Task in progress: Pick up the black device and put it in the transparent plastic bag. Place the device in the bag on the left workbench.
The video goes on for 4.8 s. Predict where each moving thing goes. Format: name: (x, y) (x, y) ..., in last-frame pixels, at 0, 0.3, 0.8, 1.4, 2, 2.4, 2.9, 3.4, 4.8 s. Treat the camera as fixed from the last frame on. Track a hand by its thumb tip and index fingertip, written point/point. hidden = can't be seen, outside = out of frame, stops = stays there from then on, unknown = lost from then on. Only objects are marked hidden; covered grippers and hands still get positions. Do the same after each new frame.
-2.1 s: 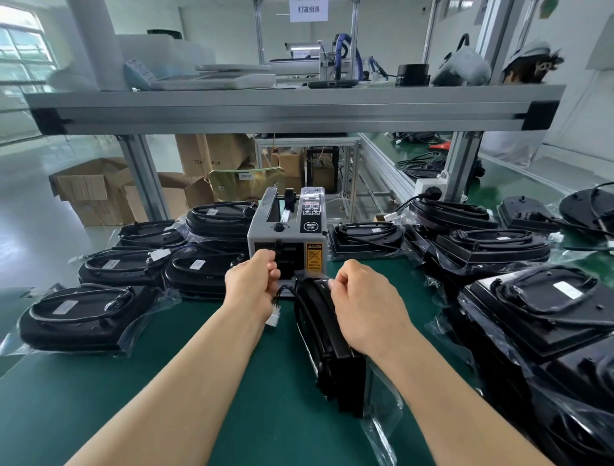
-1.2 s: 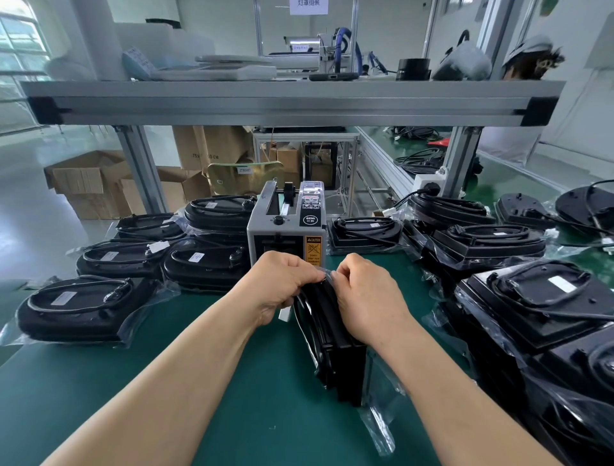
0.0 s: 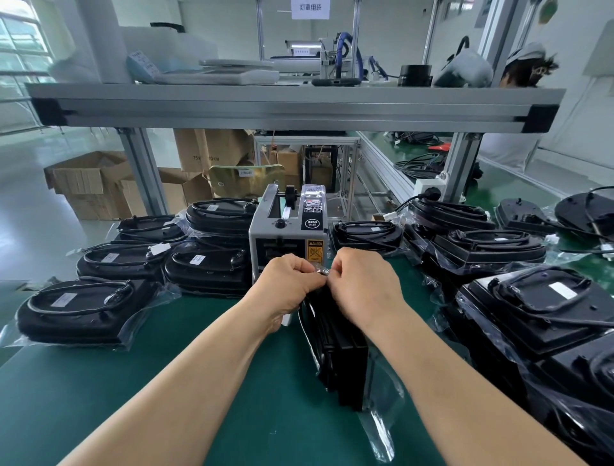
black device in clear plastic bag: (336, 344) (334, 344) (337, 346) (352, 349) (217, 300) (123, 210) (141, 216) (149, 219) (142, 222)
left hand: (324, 280)/(316, 275) (327, 275)/(319, 277) (331, 277)/(318, 276) (269, 327)/(267, 310) (148, 278)/(174, 285) (74, 201)/(88, 218) (114, 201)/(120, 221) (137, 212)/(112, 231) (369, 248)/(362, 213)
right hand: (334, 266)/(335, 271) (335, 259)/(337, 269) (335, 261)/(335, 277) (320, 303)/(321, 278) (240, 216)/(211, 228) (117, 238)/(156, 205) (139, 238)/(164, 214) (152, 248)/(163, 240) (398, 255)/(412, 245)

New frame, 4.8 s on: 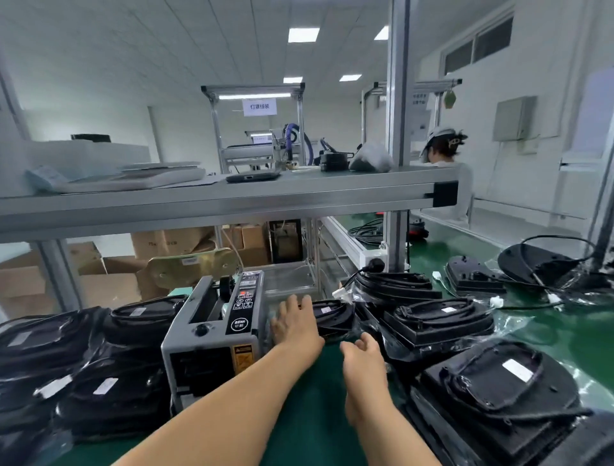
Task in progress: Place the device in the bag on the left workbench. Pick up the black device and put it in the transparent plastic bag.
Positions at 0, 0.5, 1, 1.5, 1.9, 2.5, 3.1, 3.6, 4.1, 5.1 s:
black device in clear plastic bag: (324, 319) (324, 319) (341, 374) outside outside outside outside outside outside outside
left hand: (318, 335)/(306, 296) (333, 347)/(306, 303) (357, 400)/(312, 357) outside outside outside outside (198, 375)/(199, 382) (208, 363)/(199, 368) outside
right hand: (344, 344)/(360, 327) (344, 353)/(358, 340) (341, 379)/(365, 392) outside outside outside outside outside/(248, 465) outside/(252, 440) outside

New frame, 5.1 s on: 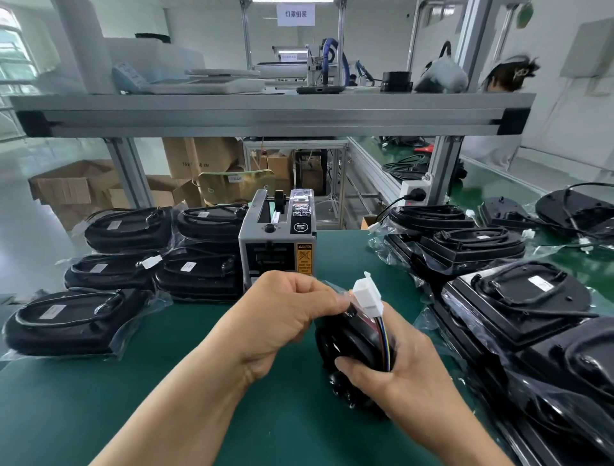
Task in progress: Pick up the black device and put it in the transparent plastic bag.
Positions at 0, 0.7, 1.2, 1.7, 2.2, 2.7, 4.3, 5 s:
black device in clear plastic bag: (353, 354) (353, 356) (355, 357) (353, 354) (352, 353) (330, 329) hidden hidden
left hand: (357, 302)/(344, 309) (344, 309)/(335, 316) (355, 304)/(332, 291) (343, 290)/(328, 293) (334, 299)/(324, 297) (320, 290)/(321, 302) unknown
right hand: (341, 370)/(334, 309) (341, 367)/(333, 308) (339, 365)/(334, 312) (338, 368)/(334, 317) (338, 368)/(334, 316) (316, 352)/(325, 287) unknown

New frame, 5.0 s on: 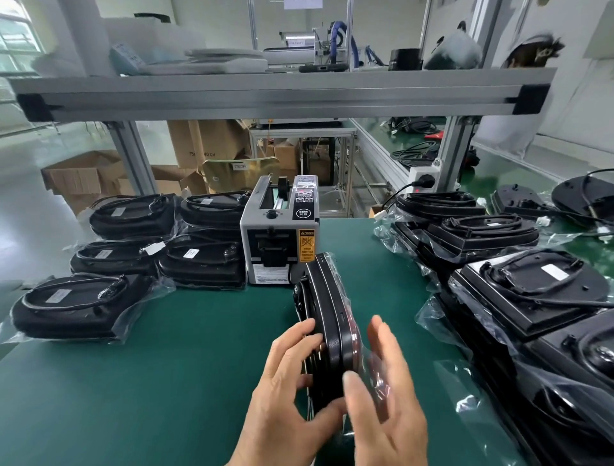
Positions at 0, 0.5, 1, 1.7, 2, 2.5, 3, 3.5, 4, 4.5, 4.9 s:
black device in clear plastic bag: hidden hidden (323, 318) (330, 317) (327, 318) (326, 317) (327, 319) (322, 335) (327, 332) (319, 333) (317, 335)

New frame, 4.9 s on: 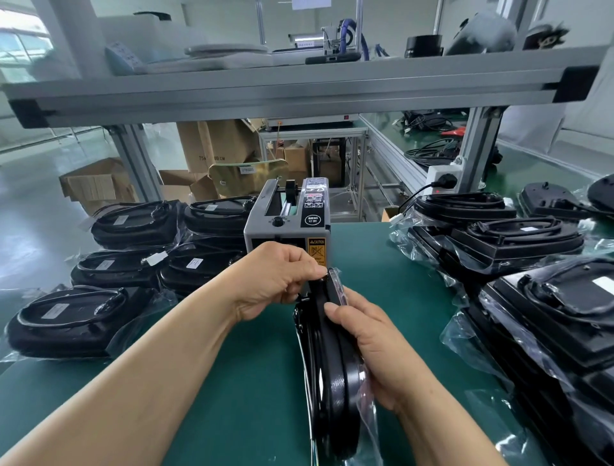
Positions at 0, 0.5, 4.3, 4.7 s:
black device in clear plastic bag: (329, 360) (330, 360) hidden (359, 371)
left hand: (328, 271)/(318, 277) (330, 268)/(325, 276) (272, 263)/(278, 268) (279, 254)/(276, 256)

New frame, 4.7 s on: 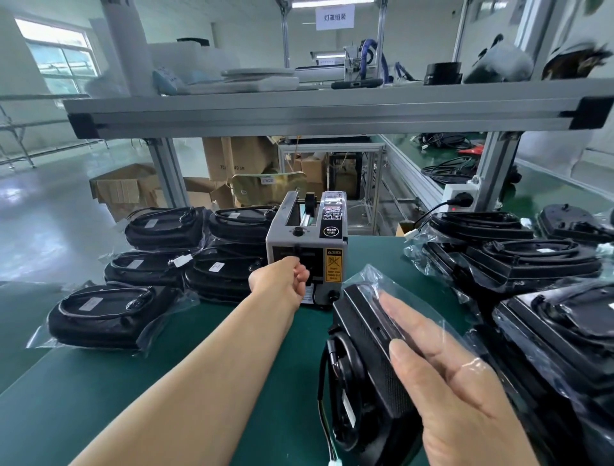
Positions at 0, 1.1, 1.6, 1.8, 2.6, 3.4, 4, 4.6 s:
black device in clear plastic bag: (374, 370) (359, 390) (356, 389) (356, 390) (354, 396) (346, 393) (345, 403) (351, 404)
left hand: (297, 263)/(294, 264) (367, 345)/(357, 357) (365, 351)/(349, 354) (379, 361)/(348, 357) (363, 350)/(330, 332) (354, 407)/(333, 331) (363, 465)/(347, 410) (284, 273)/(289, 279)
right hand: (379, 334)/(364, 293) (400, 365)/(374, 306) (394, 368)/(371, 306) (394, 366)/(372, 306) (386, 376)/(356, 313) (358, 401)/(376, 342) (407, 390)/(400, 416) (370, 422)/(394, 446)

